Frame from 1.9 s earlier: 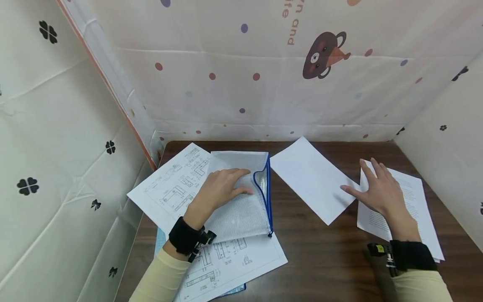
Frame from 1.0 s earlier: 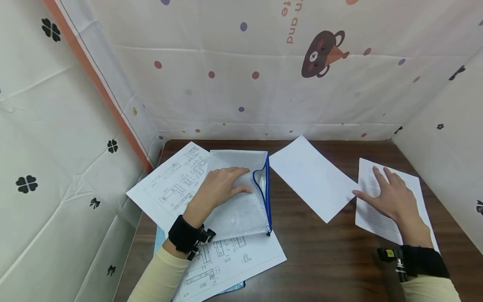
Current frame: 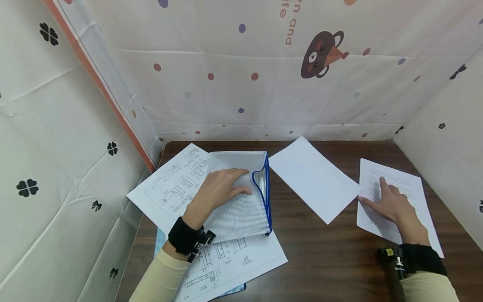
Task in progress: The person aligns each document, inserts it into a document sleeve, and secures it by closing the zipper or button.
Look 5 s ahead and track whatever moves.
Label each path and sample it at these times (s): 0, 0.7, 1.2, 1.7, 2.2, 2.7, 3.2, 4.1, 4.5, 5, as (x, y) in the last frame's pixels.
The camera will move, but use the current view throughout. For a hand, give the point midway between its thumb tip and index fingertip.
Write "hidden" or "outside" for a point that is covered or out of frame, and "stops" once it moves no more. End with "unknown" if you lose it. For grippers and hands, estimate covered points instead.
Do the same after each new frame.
white printed text document: (397, 206) (401, 210) (412, 212) (413, 212) (415, 211) (410, 196) (404, 181) (387, 140) (389, 140) (388, 146)
right hand: (377, 190) (381, 195) (390, 200) (391, 202) (394, 201) (403, 187) (404, 168) (416, 149) stops

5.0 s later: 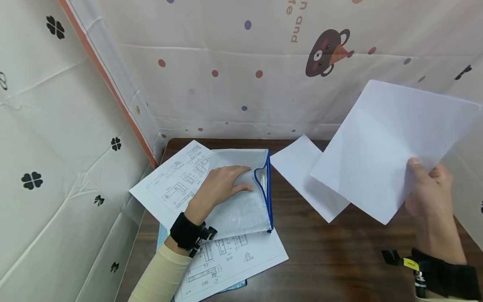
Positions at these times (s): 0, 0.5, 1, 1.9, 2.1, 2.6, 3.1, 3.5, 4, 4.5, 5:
white printed text document: (392, 147) (373, 155) (336, 172) (310, 186) (310, 187) (308, 189) (303, 193) stops
left hand: (253, 179) (253, 179) (254, 179) (253, 178) (253, 177) (253, 178) (259, 187) (269, 192) (272, 191) (272, 184) (272, 184)
right hand: (417, 151) (401, 156) (364, 167) (332, 182) (332, 183) (331, 183) (326, 187) (321, 186) (322, 191) (325, 190) (320, 188)

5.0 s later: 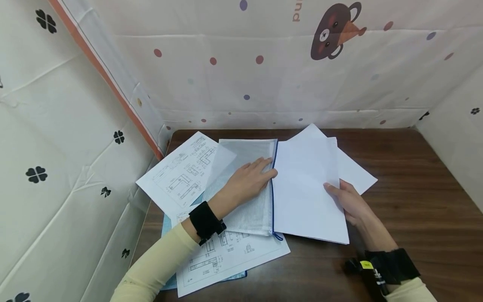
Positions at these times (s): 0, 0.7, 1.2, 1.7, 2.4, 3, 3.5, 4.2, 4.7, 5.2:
translucent mesh document sleeve with blue zipper: (241, 185) (243, 187) (246, 188) (246, 187) (247, 188) (250, 189) (252, 190) stops
white printed text document: (306, 187) (297, 185) (292, 185) (285, 185) (277, 185) (272, 186) (268, 187) (258, 191) (255, 193) (254, 192)
left hand: (275, 178) (278, 179) (281, 179) (281, 179) (282, 180) (285, 180) stops
right hand: (327, 181) (319, 179) (313, 179) (307, 178) (297, 179) (292, 179) (288, 178) (279, 177) (273, 178) (273, 183)

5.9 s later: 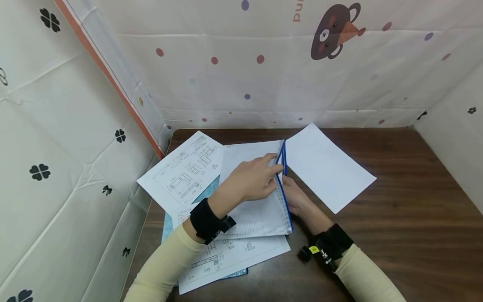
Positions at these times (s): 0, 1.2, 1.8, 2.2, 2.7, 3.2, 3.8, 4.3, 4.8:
translucent mesh document sleeve with blue zipper: (254, 190) (251, 188) (250, 188) (249, 188) (249, 189) (245, 187) stops
right hand: (270, 180) (270, 181) (269, 181) (268, 181) (269, 181) (274, 173) (299, 162) (309, 161) (312, 164)

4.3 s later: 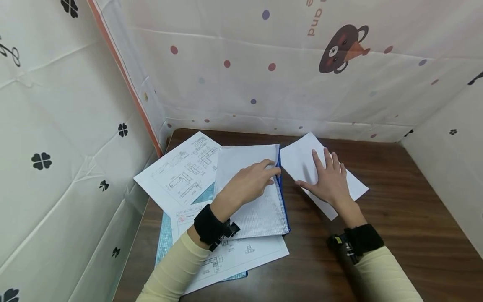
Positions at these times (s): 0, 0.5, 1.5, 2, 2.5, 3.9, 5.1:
white printed text document: (321, 174) (321, 175) (322, 175) (322, 172) (322, 168) (337, 168) (359, 155)
right hand: (309, 168) (312, 171) (314, 178) (316, 179) (318, 176) (341, 164) (393, 161)

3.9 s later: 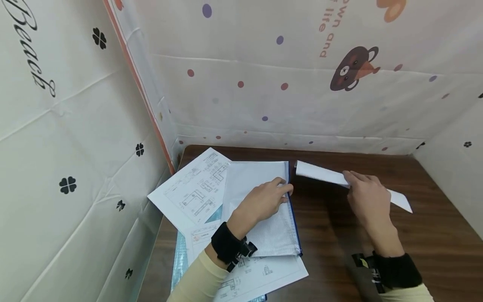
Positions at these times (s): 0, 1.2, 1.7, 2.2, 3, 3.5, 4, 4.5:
white printed text document: (353, 183) (375, 170) (392, 174) (385, 176) (379, 176) (370, 180) (360, 184) (350, 188)
right hand: (356, 179) (410, 176) (415, 179) (408, 181) (402, 182) (392, 186) (383, 190) (373, 193)

